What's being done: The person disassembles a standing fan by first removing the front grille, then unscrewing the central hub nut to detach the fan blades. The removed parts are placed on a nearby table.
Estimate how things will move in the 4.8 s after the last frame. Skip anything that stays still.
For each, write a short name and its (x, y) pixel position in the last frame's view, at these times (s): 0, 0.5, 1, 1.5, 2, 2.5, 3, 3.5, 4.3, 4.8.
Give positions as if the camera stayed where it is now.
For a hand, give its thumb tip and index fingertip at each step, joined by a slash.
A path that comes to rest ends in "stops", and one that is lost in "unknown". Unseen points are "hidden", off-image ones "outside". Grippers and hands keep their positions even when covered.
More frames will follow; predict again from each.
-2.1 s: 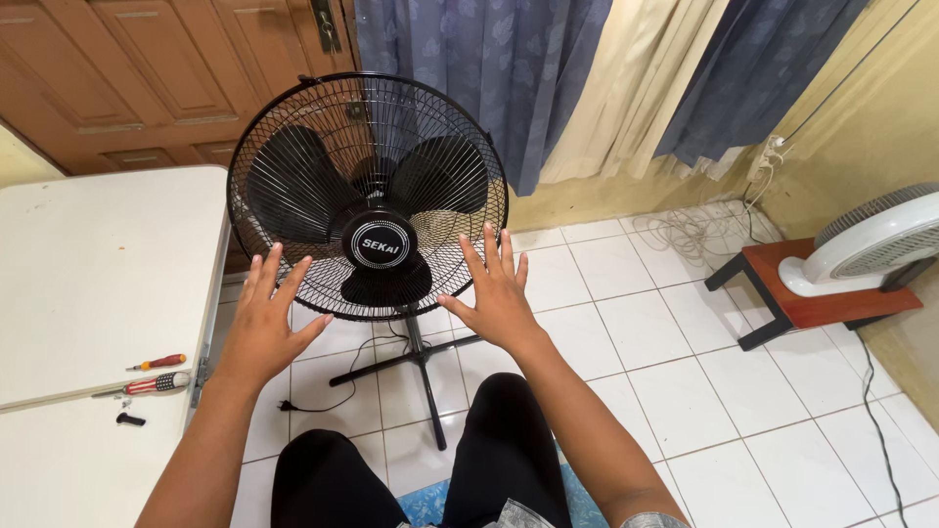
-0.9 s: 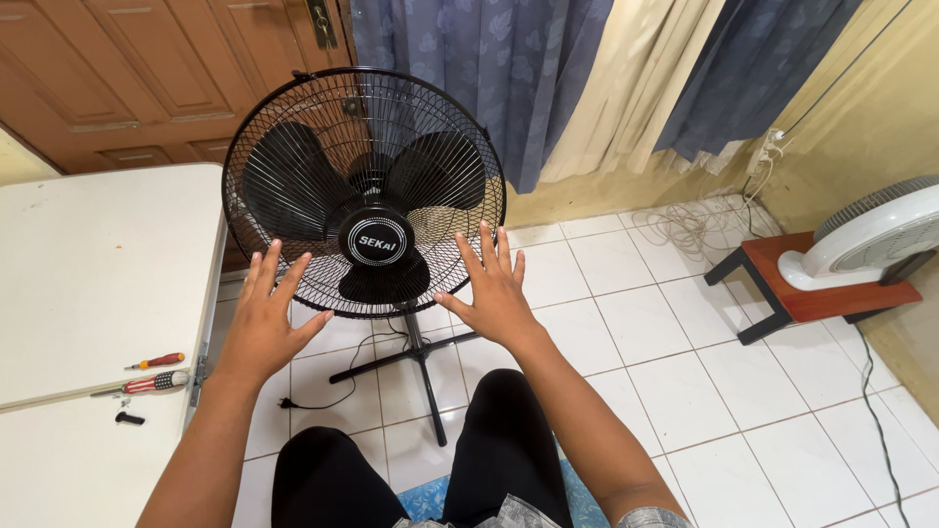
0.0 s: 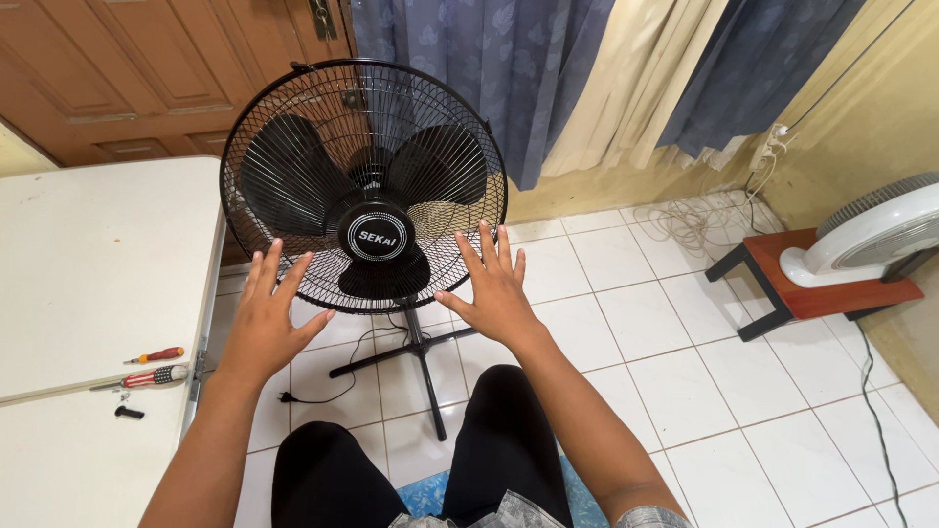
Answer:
black standing fan: (370, 194) (370, 194) (370, 194) (379, 186) (379, 200) (375, 209) (384, 216) (385, 218) (385, 250) (385, 252)
black wire front grille: (374, 226) (374, 226) (374, 226) (397, 217) (391, 240) (378, 254) (393, 263) (396, 268) (392, 285) (389, 290)
left hand: (331, 316)/(311, 255) (331, 315)/(311, 256) (311, 288)/(294, 247) (302, 181)/(238, 113) (305, 184)/(270, 129) (290, 180)/(255, 149) (301, 191)/(252, 138) (326, 215)/(284, 156) (337, 254)/(299, 174) (349, 266)/(313, 188)
right hand: (435, 298)/(458, 234) (435, 298)/(458, 234) (454, 255)/(479, 207) (445, 131)/(484, 83) (433, 152)/(470, 116) (427, 166)/(469, 127) (446, 173)/(478, 131) (444, 184)/(477, 138) (342, 203)/(356, 159) (353, 221)/(351, 182)

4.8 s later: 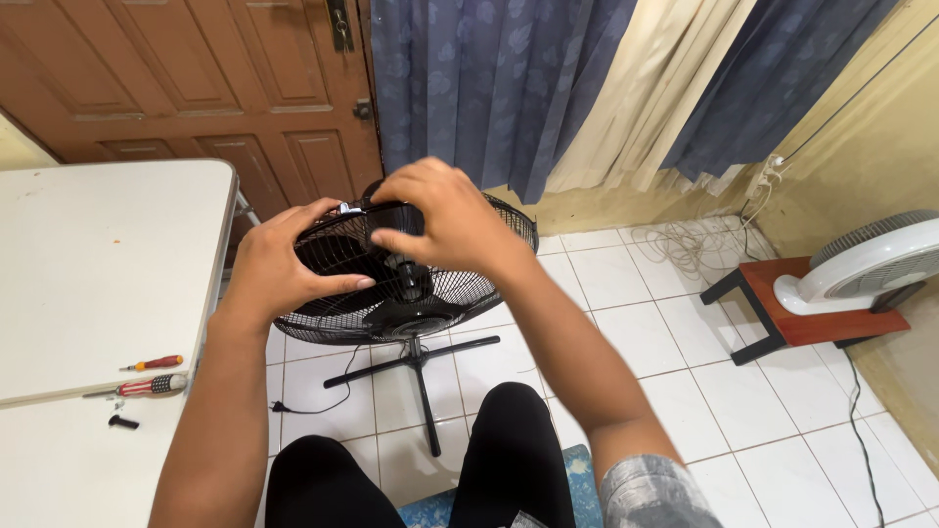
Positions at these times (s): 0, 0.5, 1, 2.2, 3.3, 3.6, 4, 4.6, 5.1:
black standing fan: (408, 271) (410, 274) (413, 280) (406, 293) (406, 259) (405, 263) (409, 264) (409, 263) (415, 259)
left hand: (371, 284)/(338, 203) (370, 287)/(342, 206) (369, 283)/(345, 210) (385, 295)/(343, 215) (357, 283)/(336, 204) (386, 264)/(347, 210) (414, 252)/(357, 208) (397, 247)/(346, 200) (440, 277)/(424, 197)
right hand: (380, 240)/(380, 201) (350, 233)/(358, 211) (343, 227)/(359, 208) (361, 219)/(383, 205) (450, 239)/(480, 179) (467, 276)/(509, 197) (487, 272)/(512, 226) (480, 270)/(507, 226) (479, 277)/(510, 229)

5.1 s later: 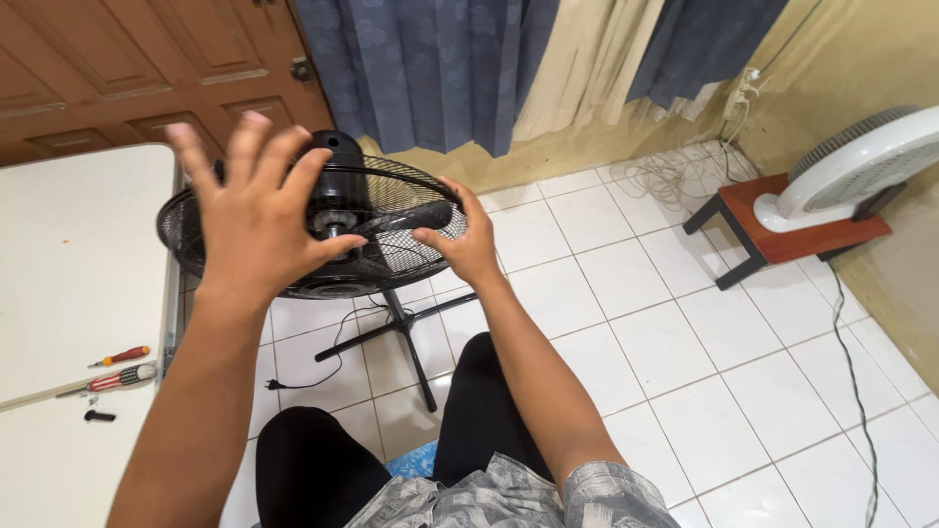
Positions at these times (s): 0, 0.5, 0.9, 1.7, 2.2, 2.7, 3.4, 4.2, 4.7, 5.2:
left hand: (358, 240)/(316, 153) (375, 241)/(358, 154) (362, 236)/(365, 168) (366, 222)/(357, 168) (368, 222)/(357, 179) (368, 222)/(355, 176) (365, 216)/(346, 181) (363, 212)/(342, 182) stops
right hand: (410, 235)/(441, 179) (438, 216)/(446, 187) (450, 207)/(452, 199) (453, 206)/(454, 197) (463, 213)/(460, 202) (456, 221)/(451, 198) (458, 211)/(463, 189) (450, 189)/(456, 211) stops

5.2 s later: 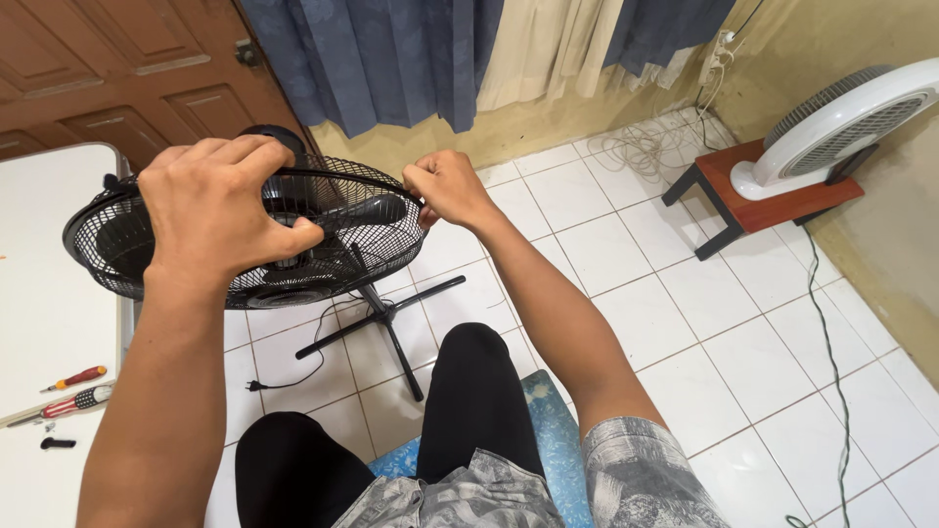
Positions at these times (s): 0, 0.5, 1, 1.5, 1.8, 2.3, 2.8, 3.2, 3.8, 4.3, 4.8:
black standing fan: (296, 214) (293, 217) (283, 222) (268, 226) (261, 228) (267, 225) (255, 249) (236, 238) (222, 236) (217, 236) (212, 236)
black wire front grille: (283, 286) (285, 284) (292, 279) (290, 280) (288, 283) (300, 276) (280, 288) (272, 282) (265, 280) (255, 282) (250, 283)
left hand: (299, 210)/(276, 171) (313, 212)/(286, 161) (280, 225)/(257, 175) (193, 310)/(74, 276) (200, 321)/(104, 281) (212, 324)/(159, 319) (213, 327)/(157, 318) (214, 325)/(159, 323) (199, 332)/(162, 328) (179, 323)/(129, 330) (175, 325)/(119, 331)
right hand: (411, 171)/(416, 196) (379, 275)/(432, 188) (371, 249)/(436, 176) (369, 245)/(425, 156) (332, 219)/(406, 120) (338, 175)/(374, 114) (143, 229)/(136, 181) (118, 182)/(132, 171) (107, 175)/(129, 165) stops

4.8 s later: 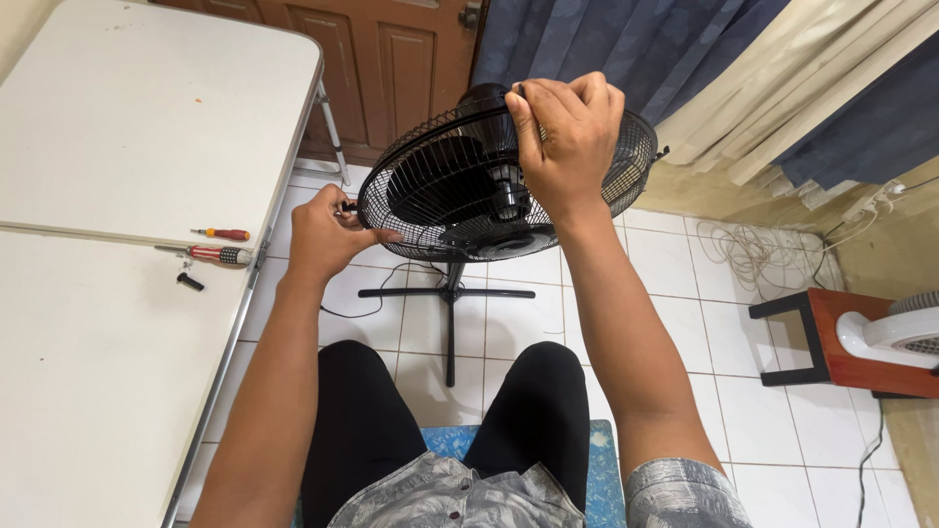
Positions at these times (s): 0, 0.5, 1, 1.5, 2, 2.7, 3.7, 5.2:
black standing fan: (502, 179) (502, 180) (504, 180) (506, 190) (515, 200) (520, 184) (496, 183) (476, 192)
black wire front grille: (508, 233) (504, 233) (507, 235) (507, 240) (511, 245) (515, 238) (489, 240) (472, 245)
left hand: (399, 234)/(352, 217) (396, 224)/(343, 197) (402, 228)/(354, 192) (444, 228)/(370, 143) (461, 208)/(423, 115) (454, 199)/(419, 119) (441, 200)/(400, 120) (386, 232)/(435, 231)
right hand: (506, 93)/(518, 94) (501, 91)/(515, 92) (504, 93)/(518, 93) (501, 103)/(514, 99) (496, 104)/(508, 103) (641, 208)/(654, 188) (596, 229)/(563, 226) (584, 235)/(557, 232)

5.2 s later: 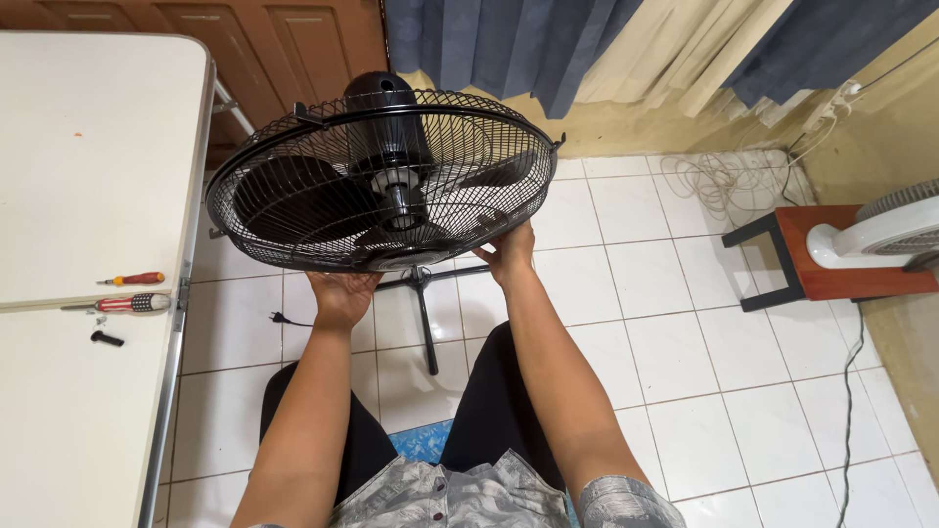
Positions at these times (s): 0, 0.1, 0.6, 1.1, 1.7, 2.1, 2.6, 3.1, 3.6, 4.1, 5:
left hand: (305, 245)/(360, 232) (305, 249)/(350, 234) (271, 247)/(306, 232) (319, 231)/(221, 194) (352, 218)/(219, 132) (369, 205)/(279, 90) (344, 208)/(250, 116) (339, 211)/(243, 112) (342, 216)/(238, 113) (327, 217)/(215, 128) (313, 216)/(194, 140)
right hand: (519, 206)/(492, 208) (515, 209)/(492, 209) (509, 219)/(492, 214) (509, 226)/(495, 219) (511, 223)/(497, 217) (513, 222)/(498, 221) (511, 227)/(495, 218) (512, 227)/(497, 217) (518, 215)/(513, 205) (531, 208)/(524, 197) (555, 194)/(535, 186)

